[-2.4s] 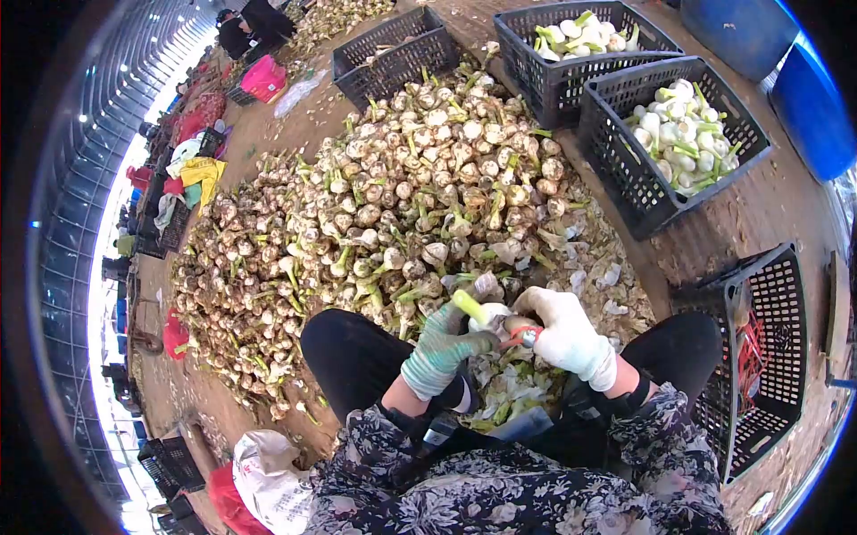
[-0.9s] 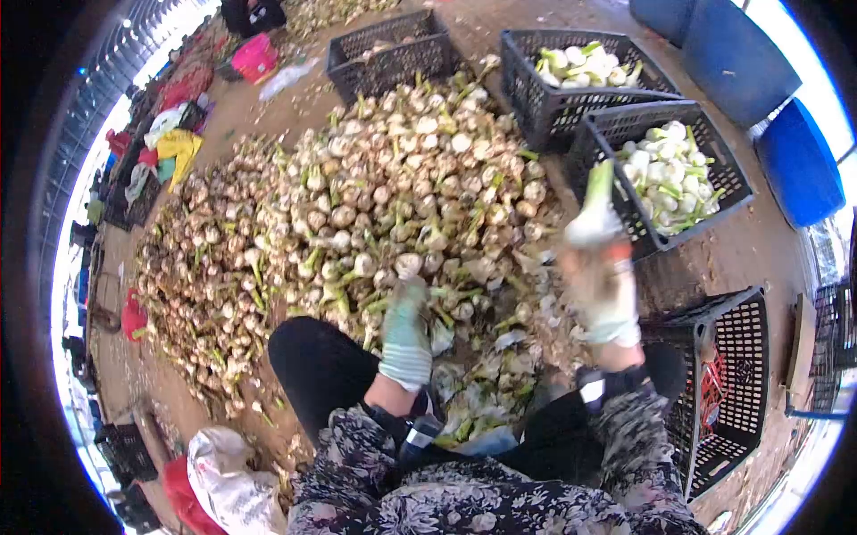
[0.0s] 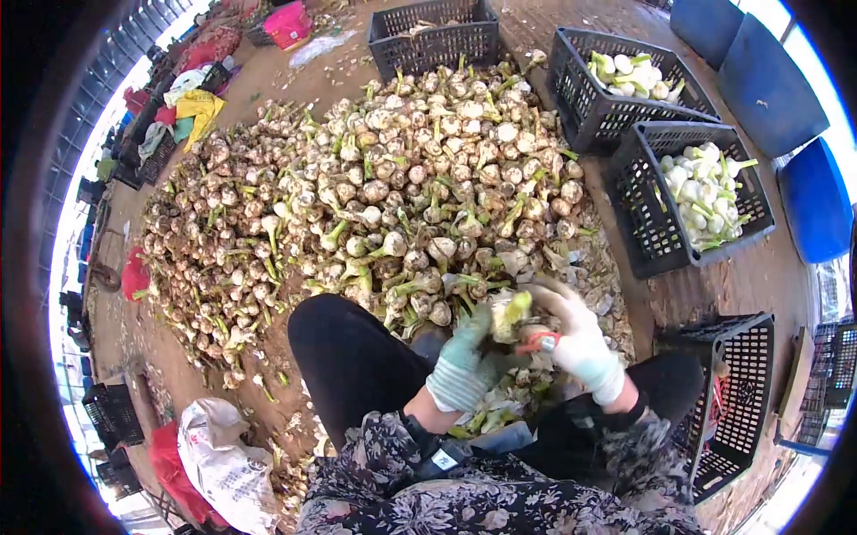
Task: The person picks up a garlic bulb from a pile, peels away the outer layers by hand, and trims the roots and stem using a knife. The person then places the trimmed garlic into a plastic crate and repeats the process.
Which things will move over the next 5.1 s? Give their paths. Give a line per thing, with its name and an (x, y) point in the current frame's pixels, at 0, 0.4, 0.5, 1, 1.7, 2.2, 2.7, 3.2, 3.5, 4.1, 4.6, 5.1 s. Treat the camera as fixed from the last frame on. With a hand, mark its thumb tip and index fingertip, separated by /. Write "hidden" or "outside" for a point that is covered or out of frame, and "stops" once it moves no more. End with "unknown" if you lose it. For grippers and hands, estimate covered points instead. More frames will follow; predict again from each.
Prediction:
small knife with orange handle: (538, 342) (548, 350) (549, 349) (554, 361) (574, 353) (561, 342) (566, 357) (574, 357) (575, 351) (552, 368) (551, 358) (560, 345)
garlic bulb with short green stem: (508, 316) (517, 337) (518, 338) (522, 344) (526, 335) (512, 352) (527, 351) (521, 348) (521, 344) (525, 339) (515, 335) (507, 336)
left hand: (483, 309)/(513, 301) (530, 361)/(497, 307) (531, 361)/(501, 309) (508, 326)/(522, 317) (524, 346)/(522, 307) (527, 373)/(515, 310) (536, 377)/(528, 322) (531, 376)/(526, 317) (533, 372)/(526, 314) (534, 365)/(525, 311) (526, 326)/(512, 282) (505, 291)/(500, 263)
right hand: (535, 331)/(537, 294) (548, 346)/(530, 320) (546, 345)/(534, 319) (550, 353)/(545, 332) (571, 353)/(551, 332) (555, 345)/(559, 325) (560, 356)/(551, 337) (566, 355)/(552, 322) (571, 350)/(552, 333) (552, 351)/(555, 332) (545, 349)/(546, 334) (551, 335)/(560, 309)

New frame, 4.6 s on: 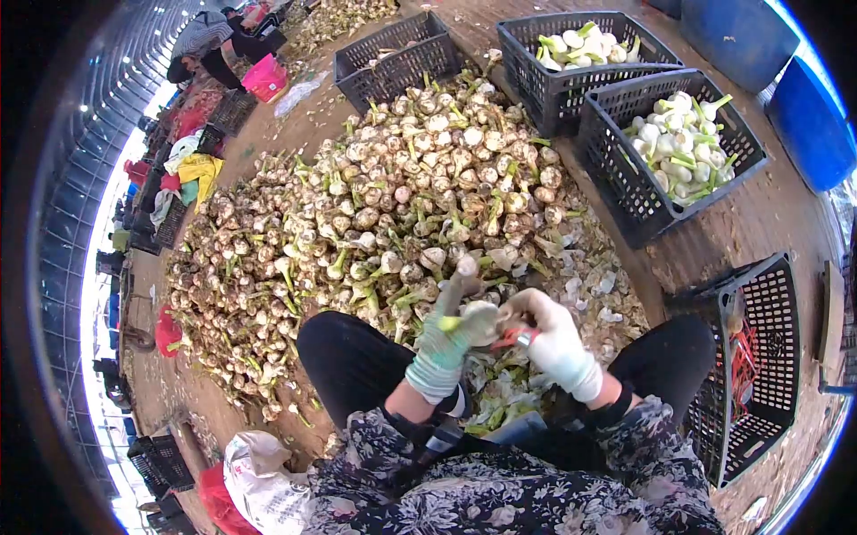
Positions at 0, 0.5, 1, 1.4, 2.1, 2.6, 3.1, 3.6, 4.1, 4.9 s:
small knife with orange handle: (514, 338) (537, 327) (526, 327) (531, 329) (510, 335) (525, 309) (578, 168) (527, 224) (459, 296) (464, 256)
garlic bulb with short green stem: (475, 321) (463, 322) (469, 325) (467, 331) (471, 317) (461, 303) (539, 168) hidden hidden hidden
small garlic bulb with thin stem: hidden hidden hidden hidden hidden hidden hidden hidden (433, 266) (427, 249)
left hand: (483, 310)/(470, 272) (452, 280)/(446, 256) (459, 297)/(448, 255) (454, 299)/(446, 253) (453, 289)/(456, 251) (438, 272)/(458, 259) (394, 235)/(400, 232) (384, 239)/(394, 231) (429, 258)/(447, 253) (438, 277)/(407, 226)
right hand: (506, 330)/(506, 316) (524, 318)/(531, 291) (512, 332)/(505, 317) (525, 329)/(526, 300) (508, 320)/(511, 300) (518, 312)/(514, 285) (539, 223)/(534, 210) (503, 294)/(503, 275) (459, 288)/(450, 231) (448, 266)/(447, 246)

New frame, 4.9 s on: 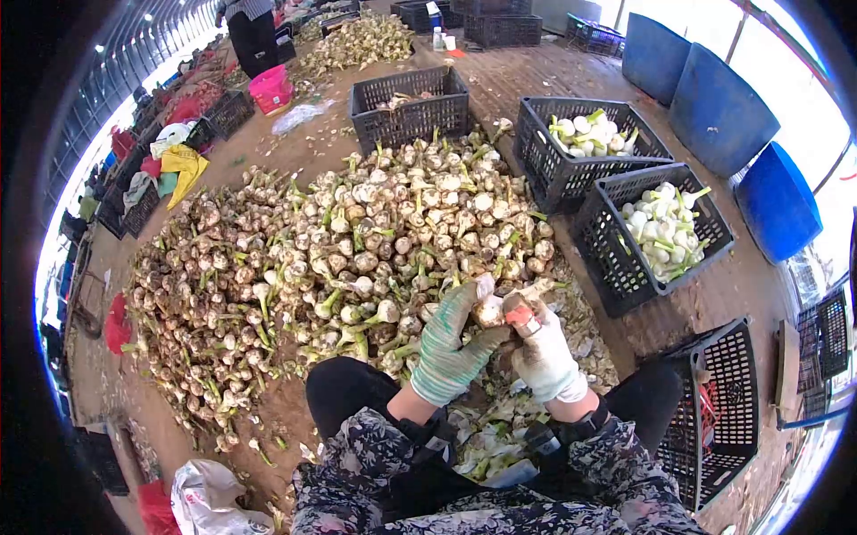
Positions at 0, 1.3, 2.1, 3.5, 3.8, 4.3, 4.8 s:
small knife with orange handle: (521, 317) (542, 335) (534, 344) (568, 339) (542, 373) (547, 358) (560, 349)
small garlic bulb with thin stem: (493, 308) (504, 318) (502, 336) (521, 357) (508, 337) (510, 359) (509, 357)
left hand: (506, 334)/(485, 285) (491, 312)/(504, 304) (518, 356)/(508, 315) (524, 370)/(527, 333) (508, 352)/(512, 312) (518, 375)/(525, 322) (516, 369)/(521, 318)
right hand: (506, 325)/(504, 307) (542, 326)/(537, 311) (530, 340)/(525, 318) (567, 341)/(556, 324) (539, 372)/(541, 356) (535, 350)/(522, 333) (551, 350)/(534, 338)

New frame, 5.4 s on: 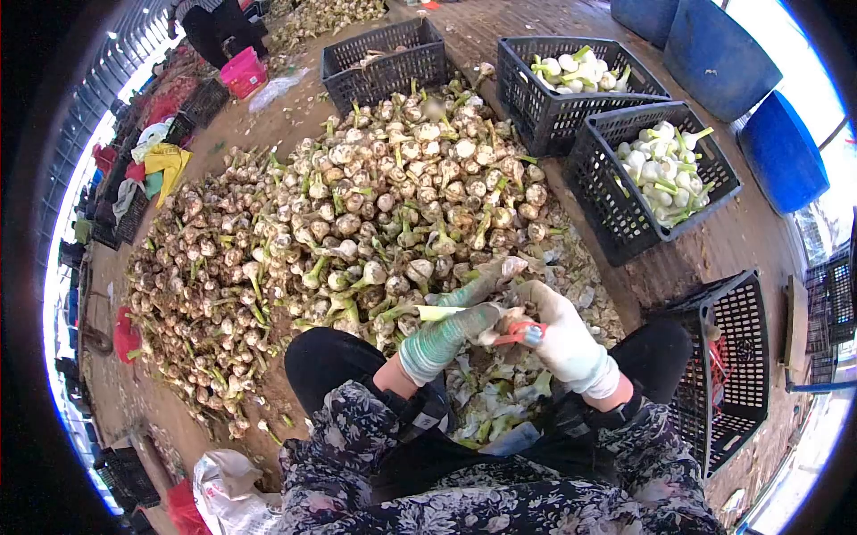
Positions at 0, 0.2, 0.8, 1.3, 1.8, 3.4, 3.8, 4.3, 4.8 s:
small knife with orange handle: (521, 334) (529, 322) (535, 317) (542, 324) (490, 333) (503, 263) (499, 283) (489, 325) (508, 287)
small garlic bulb with thin stem: (482, 324) (481, 326) (465, 293) (444, 305) (441, 310) hidden hidden hidden hidden
garlic bulb with dark spot: hidden hidden hidden hidden hidden hidden hidden (441, 264) (467, 278)
left hand: (495, 311)/(507, 276) (495, 311)/(508, 270) (448, 270)/(464, 261) (419, 254)/(437, 260) (413, 253)/(437, 257) (371, 226)/(387, 229) (385, 239)/(398, 236) (444, 261)/(449, 251) (491, 314)/(448, 240)
right hand: (516, 320)/(505, 304) (522, 317)/(512, 299) (528, 303)/(524, 292) (538, 314)/(534, 297) (475, 322)/(485, 298) (495, 271)/(499, 264) (452, 307)/(464, 289) (477, 303)/(477, 250) (491, 287)/(495, 255)

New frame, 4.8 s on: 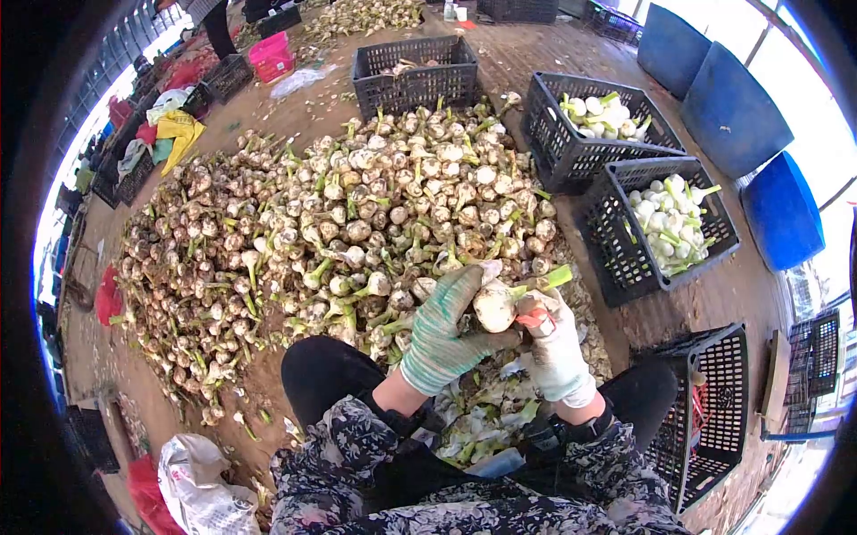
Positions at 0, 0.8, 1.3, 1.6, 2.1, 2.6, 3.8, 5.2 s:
small knife with orange handle: (533, 320) (523, 344) (548, 342) (554, 350) (557, 338) (542, 352) (510, 356) (534, 355)
garlic bulb with dark spot: (495, 306) (489, 311) (497, 313) (496, 319) (502, 335) (508, 331) (478, 329) (461, 322)
left hand: (512, 343)/(484, 268) (482, 288)/(496, 280) (499, 317)/(508, 284) (519, 351)/(511, 285) (511, 365)/(512, 294) (517, 361)/(518, 305) (475, 298)/(470, 268) (456, 286)/(478, 258)
right hand: (523, 318)/(520, 288) (514, 327)/(510, 312) (544, 334)/(535, 322) (558, 334)/(547, 318) (546, 342)/(540, 324) (531, 343)/(532, 304) (501, 341)/(509, 315) (522, 351)/(528, 328)

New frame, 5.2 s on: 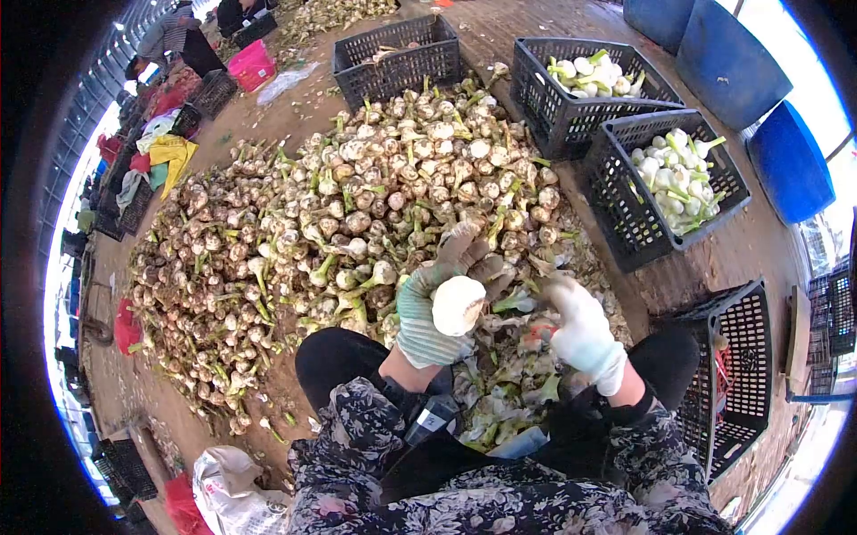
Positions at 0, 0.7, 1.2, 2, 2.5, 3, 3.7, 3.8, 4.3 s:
small knife with orange handle: (541, 332) (488, 350) (575, 237) (654, 185) (686, 162) (697, 201) (729, 395) (719, 450) (616, 512)
garlic bulb with dark spot: (458, 305) (475, 303) hidden hidden hidden hidden hidden hidden hidden
left hand: (447, 269)/(469, 236) (464, 259)/(482, 246) (421, 251)/(428, 244) (475, 255)/(474, 253) (487, 279)/(486, 272) (513, 279)/(511, 271) (478, 347)/(462, 299) (400, 420)/(370, 384) outside
right hand: (528, 329)/(533, 304) (477, 339)/(493, 278) (586, 232)/(581, 221) (676, 124)/(680, 117) (689, 160)/(691, 143) (698, 199)/(696, 194) (729, 388)/(740, 366) (721, 441)/(739, 417) (618, 502)/(641, 475)

